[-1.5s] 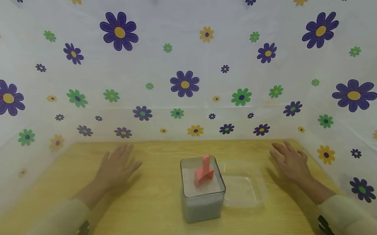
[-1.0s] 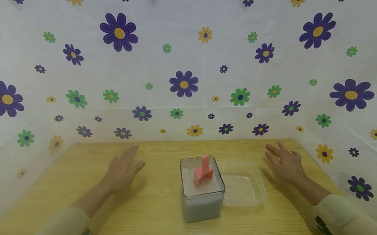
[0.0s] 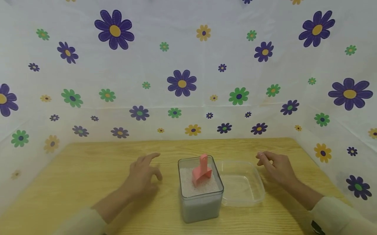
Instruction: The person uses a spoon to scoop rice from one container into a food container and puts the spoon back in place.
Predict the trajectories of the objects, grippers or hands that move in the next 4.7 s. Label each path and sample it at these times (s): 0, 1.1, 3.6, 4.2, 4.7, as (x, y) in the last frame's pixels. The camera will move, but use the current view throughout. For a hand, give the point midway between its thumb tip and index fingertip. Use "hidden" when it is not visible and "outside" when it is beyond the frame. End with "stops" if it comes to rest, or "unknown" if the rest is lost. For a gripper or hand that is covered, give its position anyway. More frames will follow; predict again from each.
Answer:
left hand: (155, 179) (186, 184) (184, 172) (183, 173) unknown
right hand: (247, 153) (240, 159) (245, 166) (232, 152) (199, 153)

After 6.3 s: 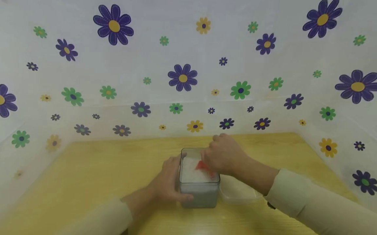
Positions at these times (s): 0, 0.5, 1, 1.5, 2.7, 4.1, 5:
pink plastic scoop: (203, 166) (205, 165) (206, 166) (206, 167) (205, 167) (214, 153) (240, 151)
right hand: (203, 156) (206, 153) (203, 160) (206, 160) (213, 158) (224, 147) (247, 147)

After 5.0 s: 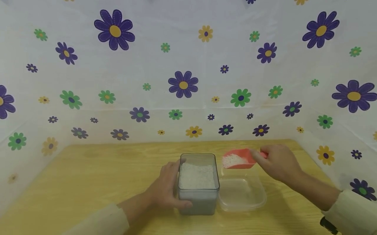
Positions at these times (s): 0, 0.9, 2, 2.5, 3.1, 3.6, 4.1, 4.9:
pink plastic scoop: (241, 159) (235, 173) (234, 178) (234, 177) (237, 178) (239, 178) (242, 178) (245, 178)
right hand: (249, 154) (243, 168) (240, 173) (238, 169) (241, 169) (241, 169) (243, 168) (245, 167)

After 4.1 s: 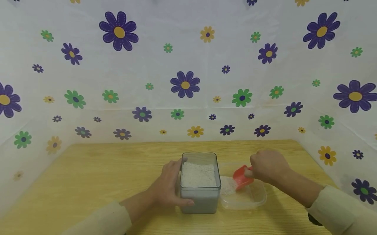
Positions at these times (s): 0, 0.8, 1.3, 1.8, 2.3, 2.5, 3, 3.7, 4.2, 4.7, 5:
pink plastic scoop: (243, 177) (246, 177) (248, 176) (249, 162) (236, 149) (227, 155) (214, 162) (204, 170) (200, 173) stops
right hand: (244, 167) (246, 166) (247, 165) (253, 154) (245, 144) (236, 147) (223, 154) (211, 159) (201, 165) (205, 166) (211, 163)

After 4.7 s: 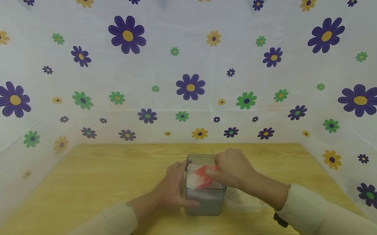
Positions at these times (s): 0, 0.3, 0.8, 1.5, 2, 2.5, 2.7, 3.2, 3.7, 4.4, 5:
pink plastic scoop: (204, 176) (204, 175) (211, 166) (241, 155) (259, 169) (261, 174) (262, 173) (264, 173) (267, 172) (274, 170) (274, 169)
right hand: (210, 168) (216, 165) (223, 159) (251, 153) (265, 164) (266, 169) (268, 168) (272, 167) (275, 166) (280, 164) (279, 164)

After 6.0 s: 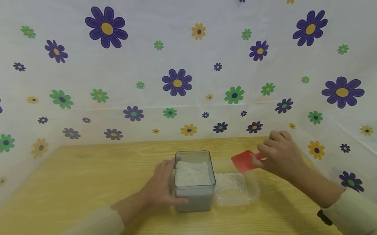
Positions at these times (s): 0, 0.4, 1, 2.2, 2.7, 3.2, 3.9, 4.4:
pink plastic scoop: (245, 161) (232, 150) (200, 170) (197, 173) (210, 161) (234, 159) (235, 178) (232, 187)
right hand: (250, 152) (241, 145) (208, 159) (208, 162) (220, 154) (241, 155) (241, 170) (235, 180)

